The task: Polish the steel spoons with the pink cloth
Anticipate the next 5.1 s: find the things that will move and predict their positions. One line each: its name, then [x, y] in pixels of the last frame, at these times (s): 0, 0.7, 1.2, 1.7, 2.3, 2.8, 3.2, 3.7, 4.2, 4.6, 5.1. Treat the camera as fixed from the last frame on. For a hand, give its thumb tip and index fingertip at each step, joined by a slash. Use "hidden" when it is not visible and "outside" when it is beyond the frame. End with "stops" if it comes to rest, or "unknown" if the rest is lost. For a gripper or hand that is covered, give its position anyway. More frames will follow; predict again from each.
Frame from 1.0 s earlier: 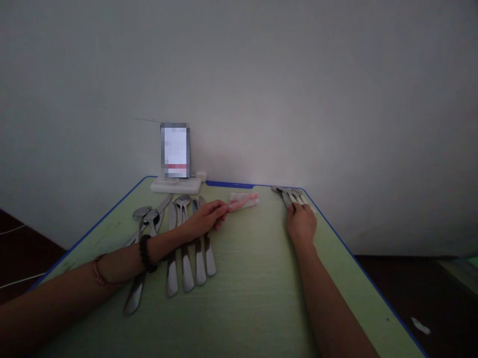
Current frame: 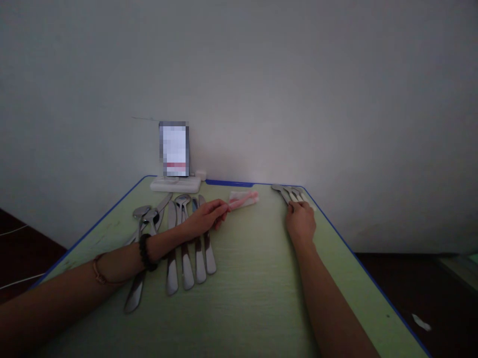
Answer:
left hand: [229, 206]/[229, 213] [230, 207]/[229, 214] [229, 208]/[229, 215] [229, 209]/[229, 215] [232, 209]/[230, 215] [231, 209]/[230, 216] [231, 209]/[230, 216] [231, 209]/[230, 216] [224, 206]/[224, 209] [167, 210]/[167, 201] [162, 212]/[167, 201]
right hand: [291, 205]/[289, 202] [292, 205]/[289, 205] [291, 204]/[288, 201] [289, 205]/[288, 205] [289, 207]/[286, 201] [289, 206]/[286, 202] [288, 205]/[288, 200] [249, 208]/[244, 192] [246, 202]/[246, 194] stops

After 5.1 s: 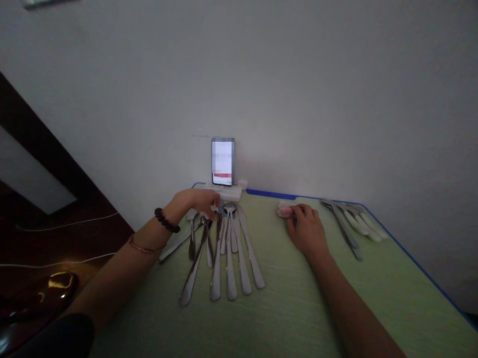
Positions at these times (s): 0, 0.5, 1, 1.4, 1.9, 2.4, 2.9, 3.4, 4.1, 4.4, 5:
pink and white cloth: [285, 211] [285, 209] [285, 209] [285, 209] [285, 209] [285, 209] [293, 206] [298, 210] [289, 218] [281, 225] [290, 217]
small round steel spoon: [232, 225] [232, 225] [232, 225] [232, 225] [233, 221] [240, 214] [268, 211] [267, 213] [264, 205] [262, 202] [264, 210]
left hand: [211, 219]/[215, 209] [201, 221]/[200, 216] [207, 205]/[207, 203] [229, 213]/[219, 215] [234, 216]/[224, 220] [245, 210]/[235, 219] [271, 212]/[267, 222] [267, 214]/[268, 221] [266, 207]/[264, 218] [269, 208]/[263, 215] [270, 212]/[266, 220]
right hand: [291, 216]/[290, 209] [290, 215]/[290, 208] [291, 215]/[291, 208] [291, 215]/[290, 208] [291, 215]/[290, 208] [290, 214]/[291, 209] [297, 211]/[297, 210] [301, 206]/[301, 208] [298, 219]/[294, 209] [288, 223]/[284, 213] [293, 211]/[289, 207]

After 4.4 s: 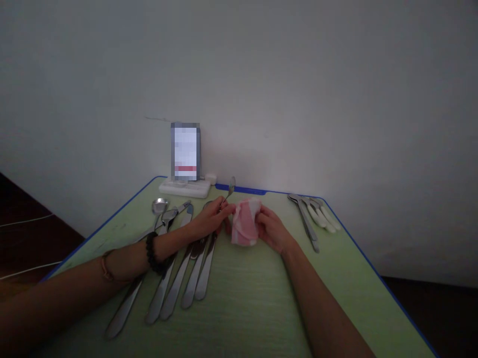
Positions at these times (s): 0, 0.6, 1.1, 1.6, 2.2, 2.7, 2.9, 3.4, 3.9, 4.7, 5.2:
pink and white cloth: [246, 222] [256, 213] [254, 210] [247, 212] [247, 208] [263, 205] [258, 210] [258, 207] [256, 208] [262, 202] [256, 206]
small round steel spoon: [226, 198] [227, 207] [228, 209] [231, 216] [245, 208] [248, 212] [251, 212] [247, 208] stops
left hand: [234, 204]/[227, 212] [234, 208]/[230, 217] [236, 211]/[236, 221] [239, 218]/[235, 229] [238, 219]/[235, 231] [238, 220]/[235, 235] [239, 220]/[236, 235] [237, 216]/[235, 227] [236, 215]/[234, 226] [234, 211]/[235, 210] [233, 215]/[238, 217]
right hand: [253, 220]/[249, 208] [259, 207]/[255, 202] [266, 197]/[252, 196] [245, 208]/[248, 204] [260, 203]/[259, 202] [279, 199]/[271, 194] [285, 196]/[263, 195] [275, 196]/[265, 193] [279, 194]/[264, 193] [286, 197]/[272, 190] [259, 198]/[261, 197]

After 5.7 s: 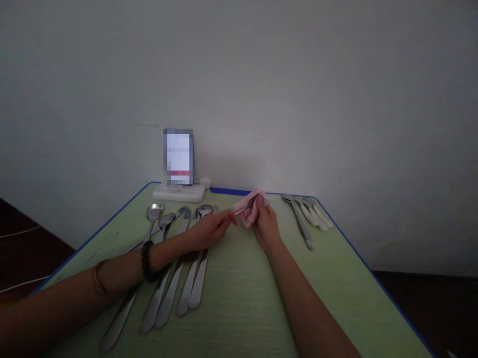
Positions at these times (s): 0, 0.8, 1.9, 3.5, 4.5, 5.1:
left hand: [229, 220]/[235, 224] [228, 222]/[234, 226] [228, 225]/[234, 229] [228, 224]/[236, 229] [231, 230]/[237, 228] [230, 224]/[238, 206]
right hand: [258, 197]/[253, 208] [255, 200]/[253, 202] [252, 204]/[250, 204] [256, 202]/[251, 202] [263, 197]/[260, 201] [244, 205]/[244, 203]

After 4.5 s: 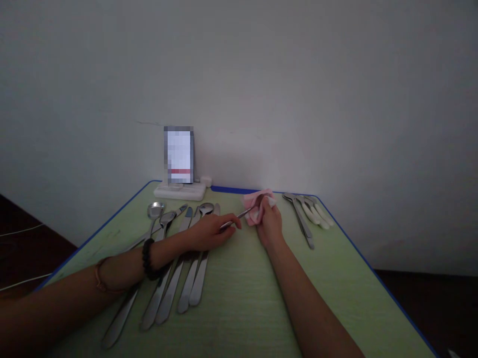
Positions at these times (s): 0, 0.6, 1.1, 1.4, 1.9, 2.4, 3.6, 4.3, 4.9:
pink and white cloth: [258, 207] [243, 209] [248, 203] [251, 202] [252, 201] [246, 204] [250, 207] [243, 209] [245, 205]
small round steel spoon: [243, 214] [239, 208] [237, 208] [239, 207] [241, 210] [241, 209] [245, 219] [241, 231] [238, 224]
left hand: [232, 228]/[238, 226] [231, 223]/[239, 204] [230, 220]/[238, 201] [230, 218]/[239, 205] [230, 218]/[239, 208] [230, 218]/[240, 209] [234, 229]/[244, 218] [238, 245]/[243, 241] [231, 238]/[248, 230]
right hand: [265, 196]/[262, 200] [245, 203]/[245, 201] [255, 202]/[254, 196] [268, 193]/[259, 191] [268, 193]/[262, 191] [250, 202]/[251, 198] [263, 195]/[254, 197] [248, 201]/[246, 204] [259, 194]/[253, 198]

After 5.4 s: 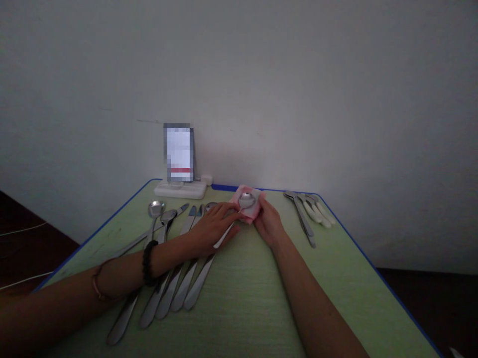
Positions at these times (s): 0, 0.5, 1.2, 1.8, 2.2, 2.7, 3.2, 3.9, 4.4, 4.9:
pink and white cloth: [246, 204] [246, 204] [243, 205] [242, 205] [245, 203] [248, 203] [233, 209] [249, 204] [248, 203] [242, 203]
small round steel spoon: [235, 219] [234, 224] [237, 222] [238, 214] [222, 219] [222, 219] [225, 217] [248, 213] [246, 210] [243, 210]
left hand: [237, 228]/[246, 217] [237, 238]/[248, 225] [239, 262]/[232, 256] [242, 257]/[235, 249] [241, 252]/[227, 255] [240, 253]/[227, 256] [232, 270]/[216, 262] [238, 237]/[238, 241] [235, 225]/[236, 223] [238, 221]/[233, 231]
right hand: [258, 193]/[252, 194] [249, 201]/[249, 197] [248, 202]/[247, 197] [251, 200]/[249, 198] [254, 199]/[252, 196] [254, 198]/[253, 194] [247, 200]/[240, 199] [258, 201]/[258, 198] [257, 199]/[258, 198] [249, 199]/[249, 196]

